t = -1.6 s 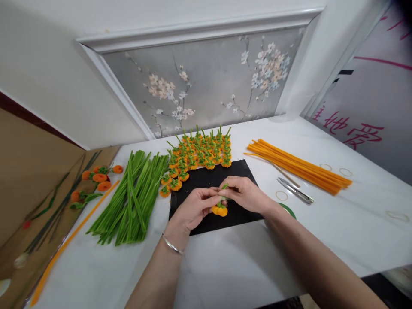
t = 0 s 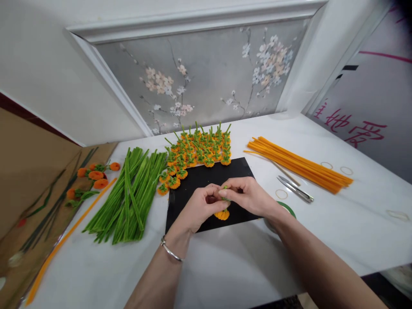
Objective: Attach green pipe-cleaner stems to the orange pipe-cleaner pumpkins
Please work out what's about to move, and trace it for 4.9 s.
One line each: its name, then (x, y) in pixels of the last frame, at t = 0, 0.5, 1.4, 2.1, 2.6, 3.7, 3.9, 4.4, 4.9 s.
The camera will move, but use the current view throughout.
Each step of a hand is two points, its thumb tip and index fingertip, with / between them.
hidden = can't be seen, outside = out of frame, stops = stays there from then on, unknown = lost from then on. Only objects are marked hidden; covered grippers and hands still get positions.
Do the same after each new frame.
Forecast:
left hand: (231, 204)/(227, 204) (228, 193)/(228, 197) (228, 203)/(221, 204) (233, 206)/(224, 205) (230, 202)/(230, 201) (234, 207)/(227, 208) (233, 203)/(229, 205) (232, 201)/(229, 201) (236, 206)/(228, 207)
right hand: (221, 192)/(223, 199) (223, 188)/(225, 184) (225, 192)/(220, 183) (224, 194)/(222, 199) (224, 192)/(221, 191) (226, 193)/(219, 184) (227, 193)/(219, 184) (227, 193)/(221, 182) (227, 194)/(223, 198)

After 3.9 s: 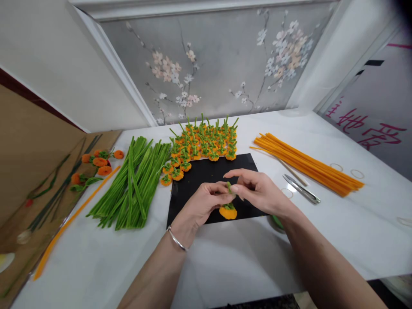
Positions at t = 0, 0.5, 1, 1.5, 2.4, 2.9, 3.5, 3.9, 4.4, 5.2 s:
orange pipe-cleaner pumpkin with green stem: (228, 210) (224, 208) (230, 209) (237, 214) (233, 208) (233, 208) (231, 204) (230, 204) (229, 207) (228, 202)
left hand: (238, 198)/(232, 199) (237, 195)/(232, 195) (240, 200)/(232, 201) (243, 208)/(242, 198) (241, 198)/(237, 201) (244, 202)/(241, 197) (235, 187)/(234, 189) (238, 195)/(231, 199) (241, 199)/(231, 202) (240, 194)/(233, 197)
right hand: (232, 187)/(223, 178) (232, 187)/(225, 175) (232, 188)/(227, 192) (230, 192)/(223, 195) (232, 188)/(223, 175) (234, 187)/(222, 174) (238, 184)/(229, 166) (237, 182)/(229, 174) (230, 190)/(231, 195) (236, 180)/(232, 179)

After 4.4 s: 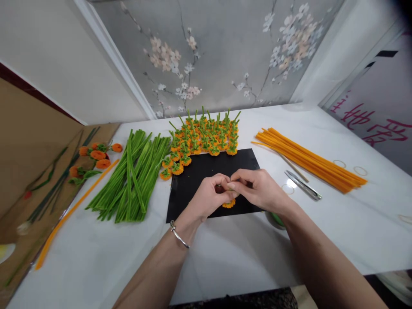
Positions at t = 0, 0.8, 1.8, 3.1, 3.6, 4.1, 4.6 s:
orange pipe-cleaner pumpkin with green stem: (229, 202) (228, 197) (223, 212) (231, 207) (231, 202) (233, 203) (227, 207)
left hand: (241, 194)/(231, 197) (240, 189)/(233, 192) (236, 195)/(231, 197) (242, 201)/(235, 200) (241, 190)/(242, 197) (233, 182)/(238, 177) (239, 195)/(237, 177)
right hand: (230, 185)/(230, 190) (236, 175)/(232, 174) (233, 183)/(234, 188) (234, 182)/(235, 191) (234, 179)/(235, 188) (237, 177)/(239, 186) (238, 180)/(232, 175)

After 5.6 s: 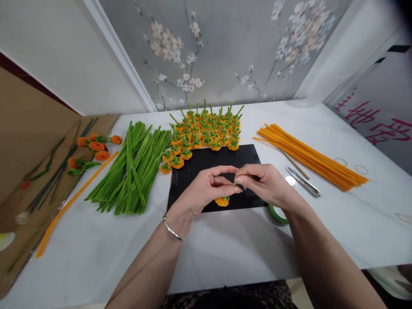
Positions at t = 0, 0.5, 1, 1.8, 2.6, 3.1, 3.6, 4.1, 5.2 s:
left hand: (240, 191)/(240, 173) (239, 189)/(237, 166) (238, 192)/(241, 170) (240, 191)/(239, 165) (240, 188)/(238, 165) (239, 188)/(237, 166) (240, 187)/(234, 179) (240, 183)/(232, 177) (239, 185)/(231, 171)

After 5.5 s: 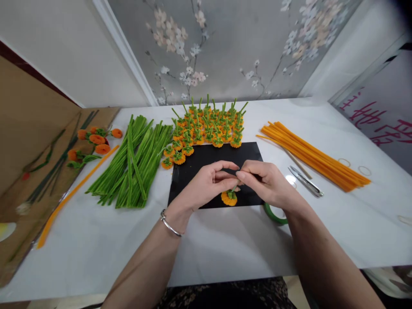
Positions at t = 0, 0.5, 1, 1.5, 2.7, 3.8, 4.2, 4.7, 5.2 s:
orange pipe-cleaner pumpkin with green stem: (229, 197) (232, 199) (229, 184) (231, 195) (232, 197) (227, 195) stops
silver thread snips: (306, 181) (306, 181) (306, 181) (306, 181) (306, 181) (299, 169) (260, 207) (237, 181) (236, 182)
left hand: (241, 183)/(239, 170) (242, 192)/(241, 170) (243, 190)/(244, 172) (243, 189)/(242, 192) (242, 180)/(238, 170) (234, 169)/(234, 171) (234, 169)/(231, 170) (232, 172)/(229, 174) (232, 176)/(229, 172)
right hand: (238, 175)/(243, 189) (239, 173)/(249, 186) (240, 172)/(252, 186) (241, 171)/(252, 185) (238, 170)/(245, 183) (307, 176)/(303, 179) (260, 183)/(249, 193) (238, 186)/(230, 193) (238, 179)/(233, 192)

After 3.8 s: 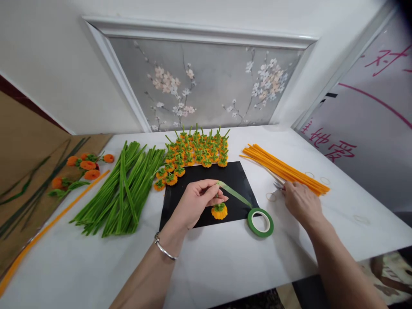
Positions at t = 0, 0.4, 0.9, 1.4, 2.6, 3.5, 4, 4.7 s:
silver thread snips: (280, 184) (247, 217) (228, 197) (227, 197) (266, 190) (269, 194) stops
left hand: (224, 186)/(224, 188) (224, 186)/(222, 188) (223, 189)/(221, 191) (223, 192)/(221, 190) (224, 191)/(219, 192) (215, 183)/(214, 182) (215, 184)/(212, 188) (214, 184)/(212, 190)
right hand: (287, 190)/(286, 192) (245, 197)/(238, 206) (229, 201)/(223, 209) (228, 194)/(225, 208) (265, 193)/(265, 192) (214, 192)/(214, 195) (212, 190)/(215, 203) (213, 191)/(213, 200)

